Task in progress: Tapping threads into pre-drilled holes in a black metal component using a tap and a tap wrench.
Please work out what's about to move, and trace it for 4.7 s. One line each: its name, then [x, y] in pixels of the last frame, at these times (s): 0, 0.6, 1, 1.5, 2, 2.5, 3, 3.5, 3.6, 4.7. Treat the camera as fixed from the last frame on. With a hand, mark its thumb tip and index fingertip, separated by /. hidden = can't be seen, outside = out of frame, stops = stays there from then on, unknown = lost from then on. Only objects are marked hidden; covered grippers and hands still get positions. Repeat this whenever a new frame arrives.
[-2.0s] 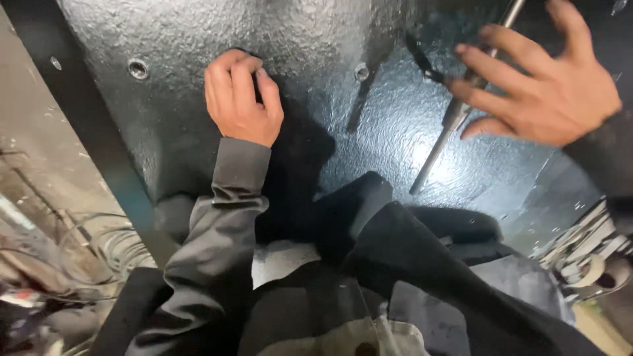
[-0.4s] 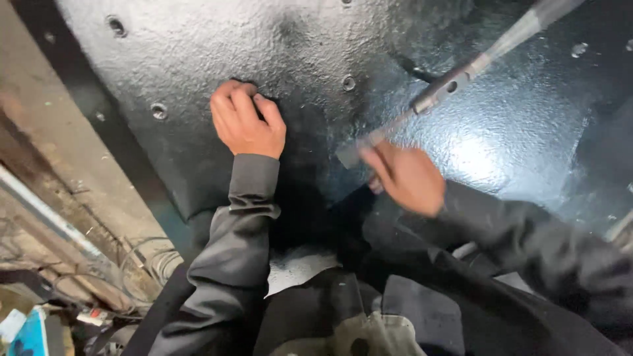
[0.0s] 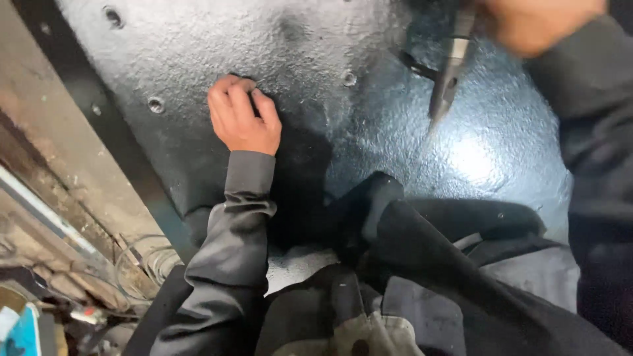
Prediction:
steel tap wrench with tap: [450, 79] [454, 89] [449, 91] [446, 92] [444, 93] [435, 95] [442, 89] [437, 97] [436, 98] [443, 90]
left hand: [255, 90]/[252, 85] [259, 94]/[252, 90] [258, 94]/[251, 90] [259, 88]/[253, 84] [257, 92]/[250, 87] [257, 92]/[250, 89] [257, 91]/[250, 87] [352, 132]/[358, 123] [346, 122]/[355, 114] [431, 149]/[406, 125]
right hand: [471, 68]/[465, 51] [384, 119]/[366, 84] [358, 85]/[312, 74] unknown

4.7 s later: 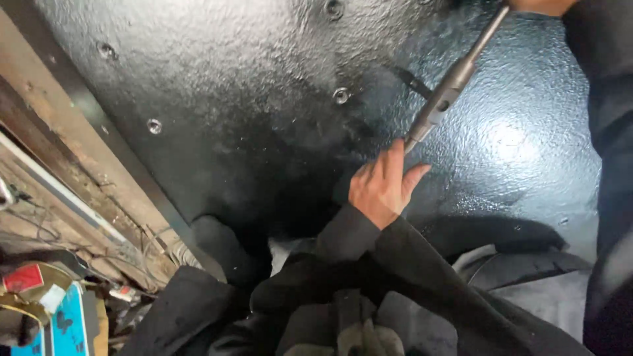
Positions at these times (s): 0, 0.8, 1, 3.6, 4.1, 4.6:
steel tap wrench with tap: [443, 102] [438, 127] [440, 121] [418, 111] [423, 123] [433, 111]
left hand: [427, 165]/[401, 140] [434, 52]/[413, 19] [449, 183]/[447, 185] unknown

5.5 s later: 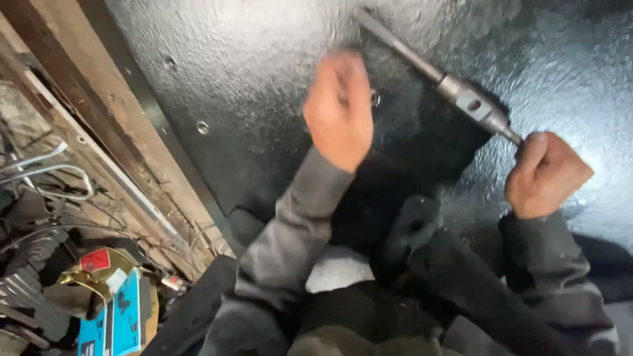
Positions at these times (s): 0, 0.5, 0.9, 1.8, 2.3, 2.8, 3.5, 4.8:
steel tap wrench with tap: [474, 105] [475, 103] [477, 98] [475, 100] [474, 114] [458, 115] [465, 110] hidden
left hand: [352, 60]/[348, 64] [380, 120]/[369, 97] [429, 154]/[426, 113] [381, 147]/[373, 141] unknown
right hand: [541, 142]/[524, 161] [543, 132]/[527, 159] [544, 142]/[527, 160] [498, 169]/[495, 168] [483, 180]/[490, 188] [447, 175]/[445, 184] [548, 4]/[584, 8] [369, 108]/[396, 60]

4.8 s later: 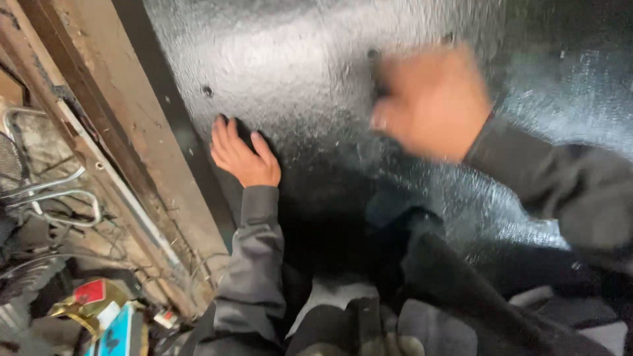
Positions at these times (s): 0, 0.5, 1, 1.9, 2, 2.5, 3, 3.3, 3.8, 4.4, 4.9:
steel tap wrench with tap: hidden [459, 110] [467, 120] [469, 119] [470, 121] [466, 121] [464, 124] [480, 117] [475, 119] [476, 117] [475, 86]
right hand: [385, 116]/[405, 77] [448, 128]/[465, 70] [461, 161]/[484, 148] [468, 143]/[444, 127] [457, 143]/[440, 117] [481, 125]/[455, 99] [460, 122]/[455, 104] [462, 125]/[448, 114] [467, 131]/[448, 110] [467, 130]/[453, 108] [456, 121]/[434, 93]

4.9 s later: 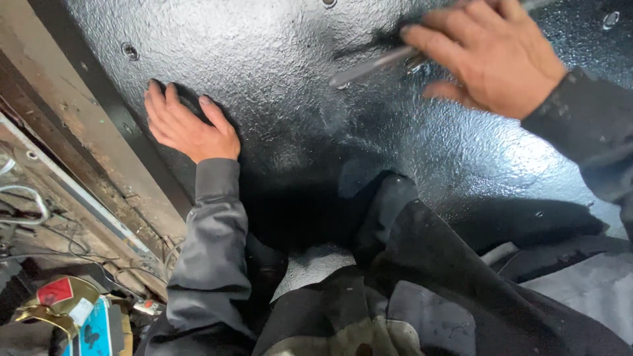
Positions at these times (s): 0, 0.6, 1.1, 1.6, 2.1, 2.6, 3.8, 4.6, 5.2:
steel tap wrench with tap: [450, 36] [544, 102] [499, 146] [513, 153] [536, 171] [499, 180] outside outside [474, 6]
left hand: [203, 99]/[170, 84] [254, 100]/[237, 77] [417, 150]/[406, 152] [470, 151]/[466, 130] [484, 152]/[484, 137] [482, 203]/[496, 181] [331, 46]/[339, 6] outside outside
right hand: [429, 78]/[404, 46] [532, 92]/[550, 88] [488, 124]/[498, 118] [509, 123]/[518, 115] [533, 140]/[545, 135] [486, 170]/[479, 152] [457, 1]/outside outside [452, 21]/outside

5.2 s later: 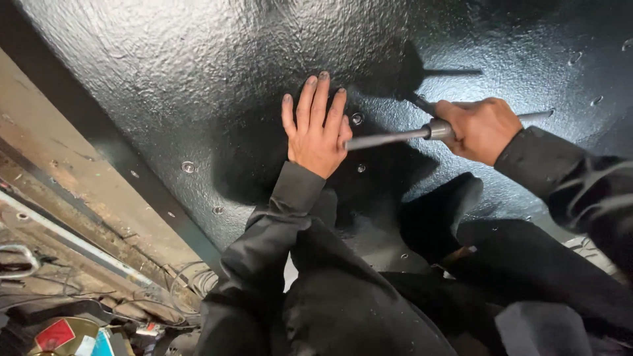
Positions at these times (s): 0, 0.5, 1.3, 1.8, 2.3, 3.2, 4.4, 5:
steel tap wrench with tap: [465, 127] [463, 122] [454, 126] [456, 119] [462, 114] [463, 108] [468, 115] [456, 120]
left hand: [344, 118]/[341, 92] [344, 116]/[341, 90] [416, 166]/[413, 151] [432, 171]/[428, 189] [417, 166]/[412, 178] [205, 71]/[201, 66] [418, 175]/[407, 184] [188, 54]/[175, 50]
right hand: [448, 132]/[439, 117] [448, 120]/[431, 110] [433, 114]/[438, 110] [445, 132]/[467, 94] [441, 121]/[429, 120] [438, 110]/[452, 102] [450, 122]/[445, 114] [427, 110]/[440, 112]

